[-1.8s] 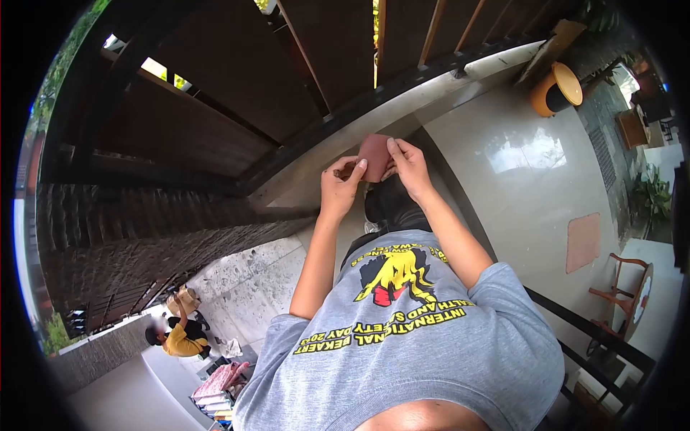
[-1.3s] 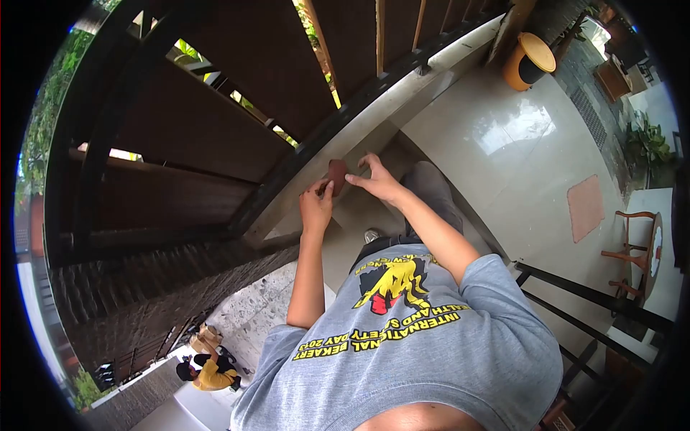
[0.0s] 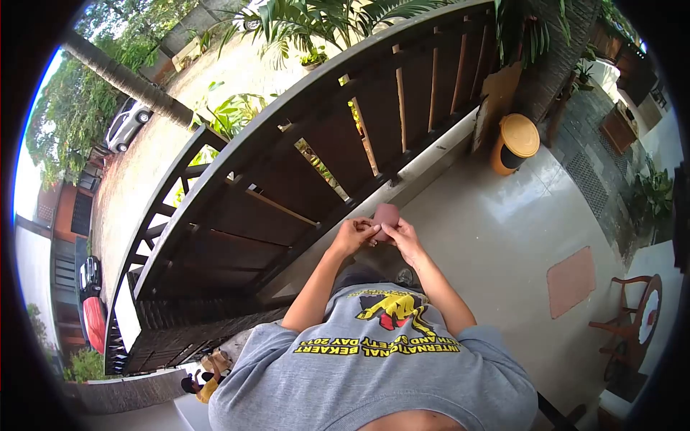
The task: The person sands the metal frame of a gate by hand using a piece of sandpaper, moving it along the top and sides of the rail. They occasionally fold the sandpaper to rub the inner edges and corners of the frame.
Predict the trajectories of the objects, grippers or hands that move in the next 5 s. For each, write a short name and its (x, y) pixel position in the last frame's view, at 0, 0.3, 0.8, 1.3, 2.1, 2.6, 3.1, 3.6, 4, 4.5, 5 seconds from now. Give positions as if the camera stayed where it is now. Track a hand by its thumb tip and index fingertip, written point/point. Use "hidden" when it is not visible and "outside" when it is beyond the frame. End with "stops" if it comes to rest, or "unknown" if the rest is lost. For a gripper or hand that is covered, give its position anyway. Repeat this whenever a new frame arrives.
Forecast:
reddish-brown and dark gray sandpaper: (386, 219) (390, 222) (358, 193) (369, 105) (326, 82) (300, 70) (279, 85) (319, 56) (338, 49) (349, 45) (360, 33)
left hand: (379, 227)/(377, 226) (388, 231)/(382, 235) (355, 200)/(346, 210) (281, 160)/(293, 167) (242, 115)/(238, 119) (244, 118)/(239, 121) (249, 121)/(245, 129) (245, 120)/(245, 137) (248, 120)/(245, 139) (242, 121)/(242, 134) (243, 120)/(243, 134)
right hand: (386, 224)/(382, 221) (391, 216)/(384, 214) (356, 187)/(354, 198) (362, 103)/(364, 98) (320, 61)/(319, 52) (278, 109)/(274, 91) (261, 135)/(261, 101) (299, 75)/(306, 65) (309, 68)/(318, 60) (318, 63)/(327, 53) (346, 47)/(345, 46)

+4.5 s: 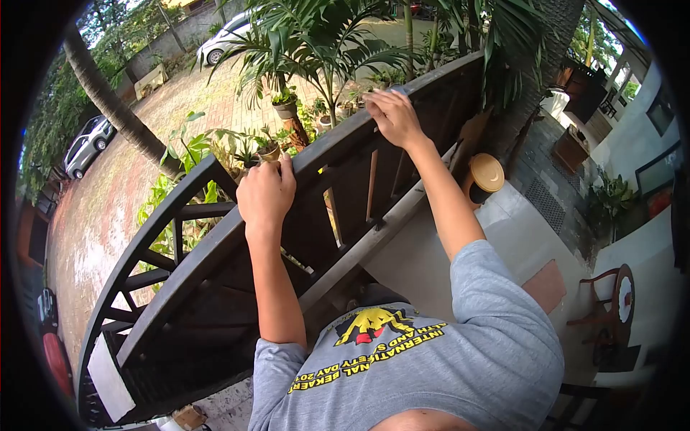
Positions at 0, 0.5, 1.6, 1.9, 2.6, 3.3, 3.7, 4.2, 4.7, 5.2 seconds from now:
reddish-brown and dark gray sandpaper: (396, 94) (406, 83) (453, 61) (467, 57) (464, 61) (447, 67) (441, 73) (458, 63) stops
right hand: (366, 107)/(366, 97) (395, 96)/(384, 93) (445, 64)/(436, 63) (460, 54)/(453, 55) (459, 65)/(450, 61) (441, 78)/(431, 71) (431, 93)/(440, 74) (452, 64)/(456, 63) (460, 62)/(460, 64) (456, 57)/(458, 62)

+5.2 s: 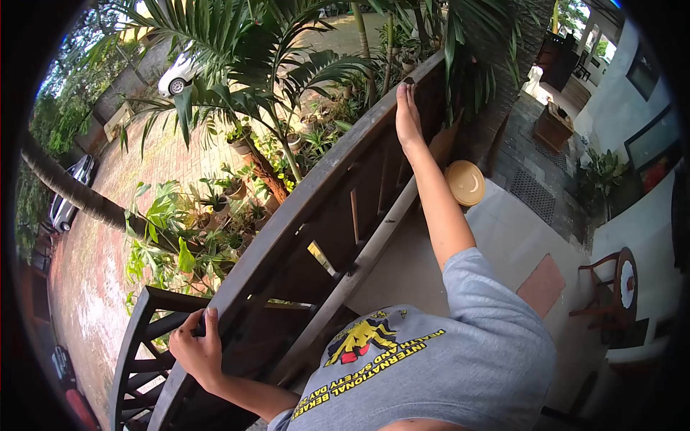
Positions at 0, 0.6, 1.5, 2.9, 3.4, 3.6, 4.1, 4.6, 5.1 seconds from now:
reddish-brown and dark gray sandpaper: (409, 84) (401, 90) (354, 156) (340, 166) (320, 195) (291, 226) (321, 191) (305, 205) (309, 192)
left hand: (208, 305)/(200, 312) (212, 309)/(197, 312) (221, 317)/(198, 316) (224, 320)/(202, 321) (222, 323)/(205, 324) (216, 323)/(203, 326) stops
right hand: (402, 80)/(408, 80) (399, 94)/(401, 90) (331, 169)/(351, 149) (318, 188)/(338, 161) (293, 221)/(312, 192) (271, 254)/(296, 215) (293, 211)/(321, 176) (282, 234)/(293, 199) (295, 229)/(300, 193)

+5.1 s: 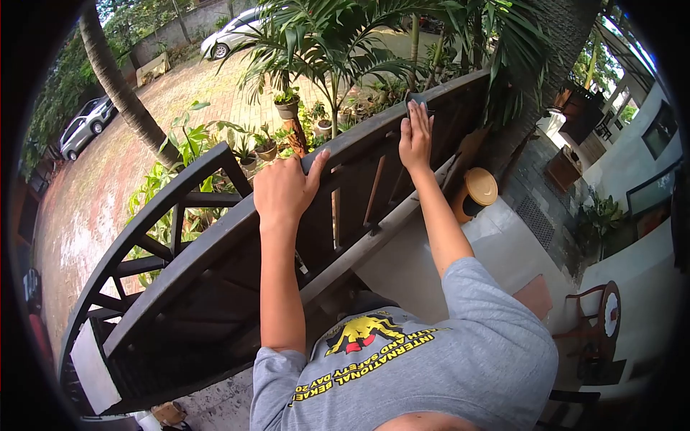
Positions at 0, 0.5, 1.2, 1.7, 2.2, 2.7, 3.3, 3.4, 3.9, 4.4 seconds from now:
reddish-brown and dark gray sandpaper: (416, 102) (418, 99) (416, 110) (376, 130) (408, 116) (412, 209) (409, 262) (409, 262) (384, 253) (364, 248)
left hand: (327, 154)/(293, 175) (331, 159)/(295, 172) (332, 162)/(293, 172) (325, 151)/(295, 177) (324, 151)/(291, 177) (351, 173)/(337, 152) (393, 260)/(397, 265) (392, 261)/(396, 265) (363, 255)/(367, 257) (340, 251)/(344, 253)
right hand: (400, 122)/(407, 104) (404, 120)/(412, 101) (395, 125)/(412, 109) (349, 165)/(364, 133) (408, 133)/(404, 127) (428, 203)/(418, 204) (420, 250)/(419, 258) (422, 254)/(423, 261) (392, 255)/(402, 252) (367, 255)/(378, 251)

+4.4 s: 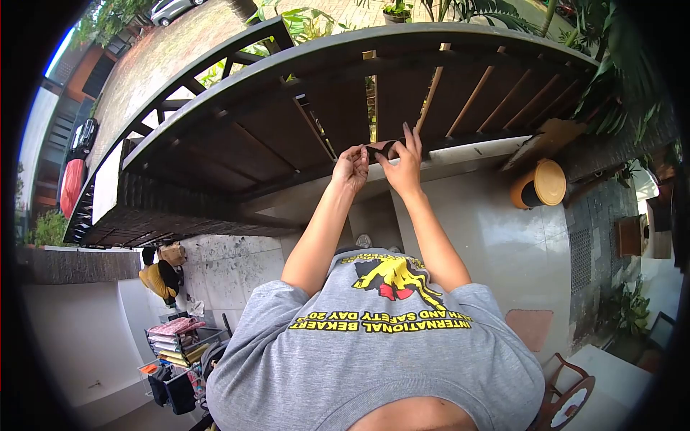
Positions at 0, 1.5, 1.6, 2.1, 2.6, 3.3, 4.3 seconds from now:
reddish-brown and dark gray sandpaper: (381, 150) (333, 142) (341, 148) (339, 155) (326, 157) (320, 160) (317, 161)
left hand: (358, 142)/(360, 146) (322, 154)/(323, 157) (319, 155)/(320, 157) (319, 164)/(321, 165) (311, 170)/(314, 172) (306, 170)/(312, 174) (316, 171)/(312, 174)
right hand: (379, 156)/(391, 158) (339, 158)/(351, 157) (343, 158)/(353, 154) (344, 165)/(350, 153) (341, 173)/(342, 152) (334, 176)/(335, 158) (322, 176)/(331, 152)

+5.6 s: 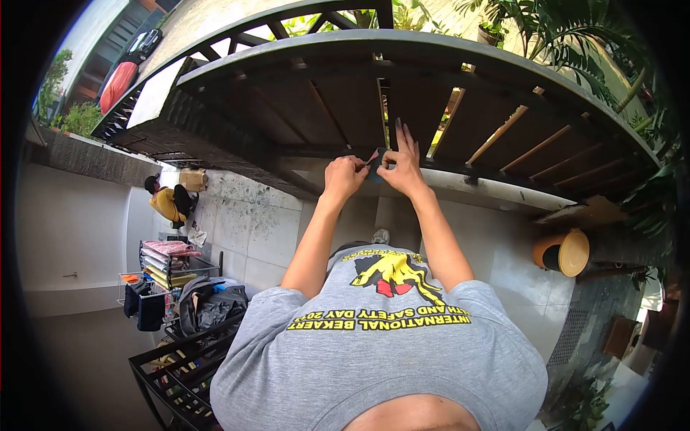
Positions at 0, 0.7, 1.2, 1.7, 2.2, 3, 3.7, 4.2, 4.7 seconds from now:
reddish-brown and dark gray sandpaper: (376, 163) (375, 155) (376, 145) (381, 146) (412, 145) (462, 184) (537, 160) (536, 63) (581, 85)
left hand: (368, 168)/(363, 164) (365, 162)/(362, 160) (367, 155)/(365, 153) (371, 151)/(371, 155) (408, 150)/(407, 157) (460, 185)/(451, 185) (417, 176)/(411, 179) (406, 175)/(400, 186) (425, 210)/(412, 210)
right hand: (380, 167)/(382, 145) (383, 167)/(390, 157) (378, 167)/(386, 154) (387, 164)/(394, 162) (419, 161)/(431, 156) (445, 196)/(466, 180) (536, 160)/(548, 158) (538, 86)/(537, 69) (587, 103)/(585, 91)

